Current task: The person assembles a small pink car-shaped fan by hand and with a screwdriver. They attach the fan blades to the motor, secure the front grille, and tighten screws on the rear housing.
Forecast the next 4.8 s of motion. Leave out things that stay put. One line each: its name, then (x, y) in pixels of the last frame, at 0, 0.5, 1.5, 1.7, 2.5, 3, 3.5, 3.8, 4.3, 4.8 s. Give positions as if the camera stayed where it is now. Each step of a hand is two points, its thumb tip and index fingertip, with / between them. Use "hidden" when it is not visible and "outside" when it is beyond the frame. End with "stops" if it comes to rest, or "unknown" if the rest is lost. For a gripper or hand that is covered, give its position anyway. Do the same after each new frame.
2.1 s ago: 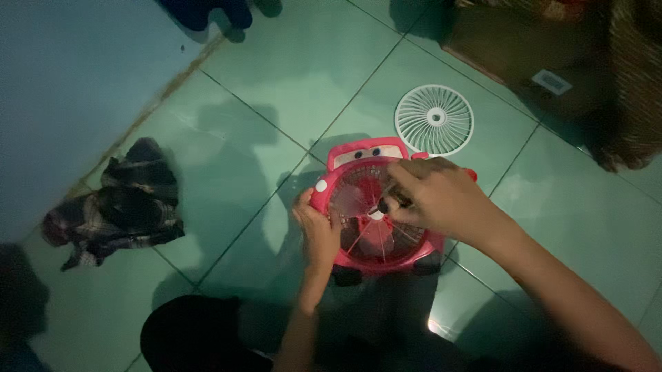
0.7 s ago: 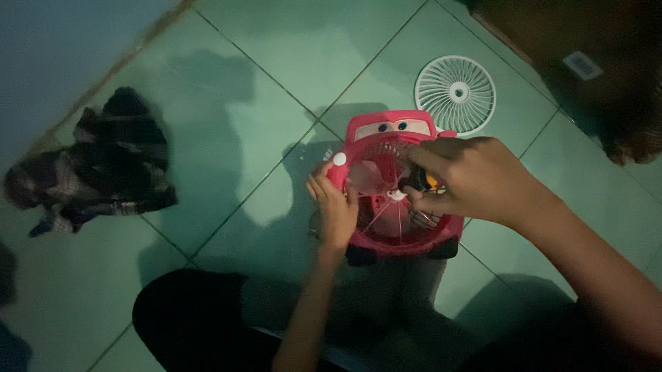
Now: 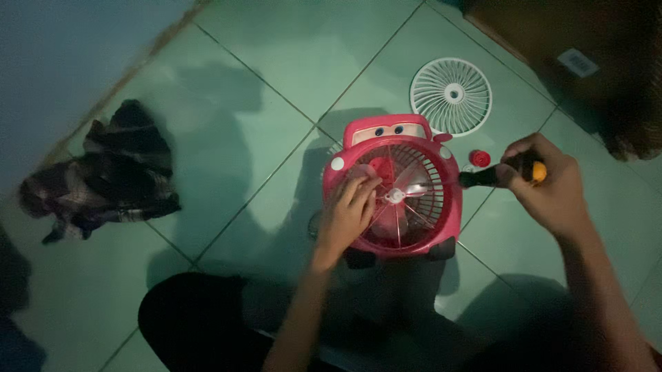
black and orange screwdriver: (494, 177) (492, 194) (436, 189) (430, 189) (421, 186) (407, 184) (407, 194) (409, 187) (408, 184) (398, 177)
left hand: (375, 196)/(377, 179) (381, 199)/(372, 181) (376, 201)/(373, 198) (375, 202)/(374, 197) (377, 203)/(370, 182) (348, 194)/(322, 174) stops
right hand: (501, 174)/(509, 160) (523, 191)/(488, 193) (427, 187)/(440, 181) (414, 192)/(429, 181) (403, 196)/(431, 162) (409, 201)/(430, 164) (405, 205)/(409, 190) (414, 190)/(430, 168) (423, 193)/(420, 162) (417, 181)/(402, 162)

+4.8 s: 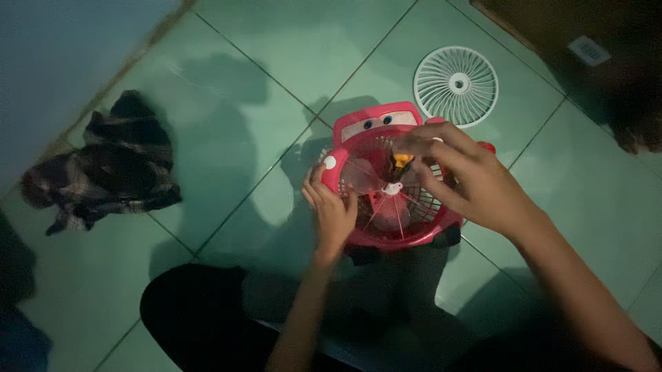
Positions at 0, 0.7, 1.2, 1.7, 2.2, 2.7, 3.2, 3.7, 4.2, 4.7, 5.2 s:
black and orange screwdriver: (399, 167) (401, 174) (402, 178) (401, 183) (404, 179) (402, 177) (399, 184) (406, 185) stops
left hand: (351, 185)/(321, 163) (350, 188)/(322, 164) (352, 189)/(318, 166) (352, 195)/(322, 164) (350, 189)/(322, 161) (351, 189)/(315, 163) (350, 188)/(320, 162) (343, 190)/(316, 164) (339, 187)/(320, 161) (338, 189)/(325, 159) (337, 193)/(322, 162)
right hand: (419, 172)/(404, 152) (404, 186)/(407, 153) (406, 187)/(420, 173) (405, 177)/(425, 162) (394, 191)/(399, 164) (410, 169)/(434, 139) (403, 171)/(416, 153) (400, 187)/(413, 155) (406, 164)/(433, 165) (401, 175)/(428, 162) (407, 172)/(429, 154)

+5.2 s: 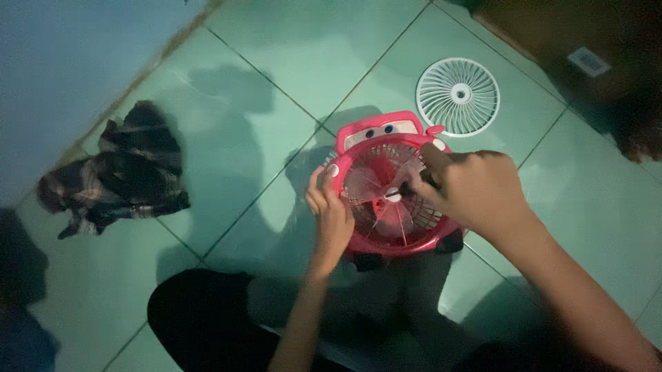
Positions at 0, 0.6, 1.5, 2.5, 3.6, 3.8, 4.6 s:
black and orange screwdriver: (410, 187) (410, 188) (410, 189) (415, 187) (412, 189) (414, 189) (441, 188)
left hand: (343, 200)/(327, 169) (342, 201)/(333, 167) (343, 198)/(329, 169) (329, 196)/(339, 164) (329, 193)/(343, 172) (348, 202)/(348, 170) (354, 216)/(355, 221)
right hand: (411, 178)/(433, 160) (409, 172)/(428, 155) (412, 186)/(423, 158) (420, 177)/(442, 161) (410, 208)/(410, 183) (422, 222)/(406, 190) (441, 201)/(451, 180)

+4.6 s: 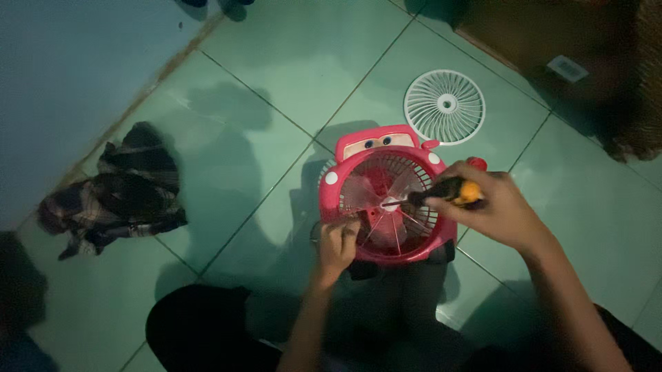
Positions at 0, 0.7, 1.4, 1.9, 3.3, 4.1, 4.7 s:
black and orange screwdriver: (434, 195) (530, 190) (500, 200) stops
small white plastic hub piece: (389, 204) (389, 204) (389, 204) (390, 201) (399, 193) (393, 197) (387, 204)
left hand: (352, 225)/(353, 230) (352, 216)/(354, 218) (351, 218)/(349, 224) (374, 213)/(367, 188) (376, 208)/(383, 199) (383, 213)/(383, 198) (381, 210)/(384, 207)
right hand: (435, 208)/(445, 188) (515, 208)/(532, 201) (476, 196)/(503, 181) (396, 210)/(386, 195) (407, 204)/(400, 186) (396, 209)/(393, 190) (393, 210)/(392, 197)

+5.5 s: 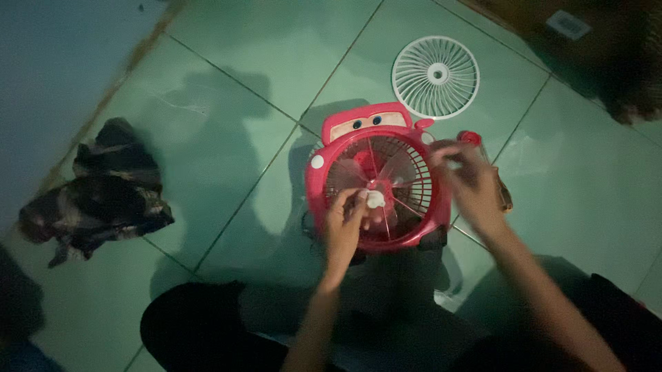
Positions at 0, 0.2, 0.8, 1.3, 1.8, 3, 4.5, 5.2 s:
small white plastic hub piece: (374, 198) (369, 201) (368, 202) (357, 201) (363, 200) (365, 199) (460, 186) (464, 177)
left hand: (362, 200)/(366, 197) (355, 197)/(362, 193) (352, 201)/(358, 195) (339, 198)/(346, 194) (347, 199)/(352, 192) (347, 198)/(355, 194) (369, 206)/(367, 202) (309, 188)/(298, 178)
right hand: (443, 168)/(439, 163) (474, 148)/(479, 144) (474, 161)/(473, 156) (467, 158)/(472, 153) (466, 160)/(469, 149) (471, 153)/(476, 145) (464, 197)/(469, 183) (455, 178)/(462, 165)

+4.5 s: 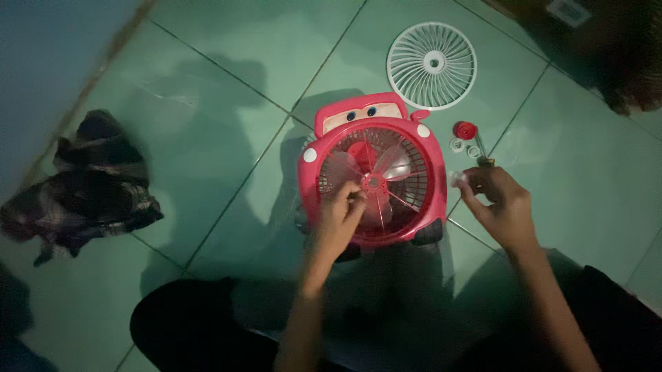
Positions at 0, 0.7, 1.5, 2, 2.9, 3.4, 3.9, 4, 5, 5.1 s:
pink car-shaped fan: (371, 173) (372, 173) (372, 157) (330, 41) (362, 163) (345, 167) (340, 161) stops
black and orange screwdriver: (486, 162) (486, 162) (486, 162) (486, 162) (486, 162) (486, 162) (486, 162) (486, 162) (506, 180) (498, 182)
left hand: (364, 198)/(362, 194) (302, 181)/(290, 170) (315, 156)/(305, 137) (263, 29)/outside (314, 187)/(296, 165) (296, 195)/(290, 170) (284, 183)/(285, 177) (288, 189)/(289, 185) (373, 221)/(312, 197) (379, 221)/(314, 197)
right hand: (460, 189)/(465, 175) (451, 169)/(458, 157) (430, 155)/(436, 157) (402, 49)/(416, 10) (409, 185)/(428, 158) (402, 187)/(401, 156) (463, 169)/(465, 154) (488, 179)/(505, 166) (516, 190)/(519, 185) (520, 181)/(514, 184)

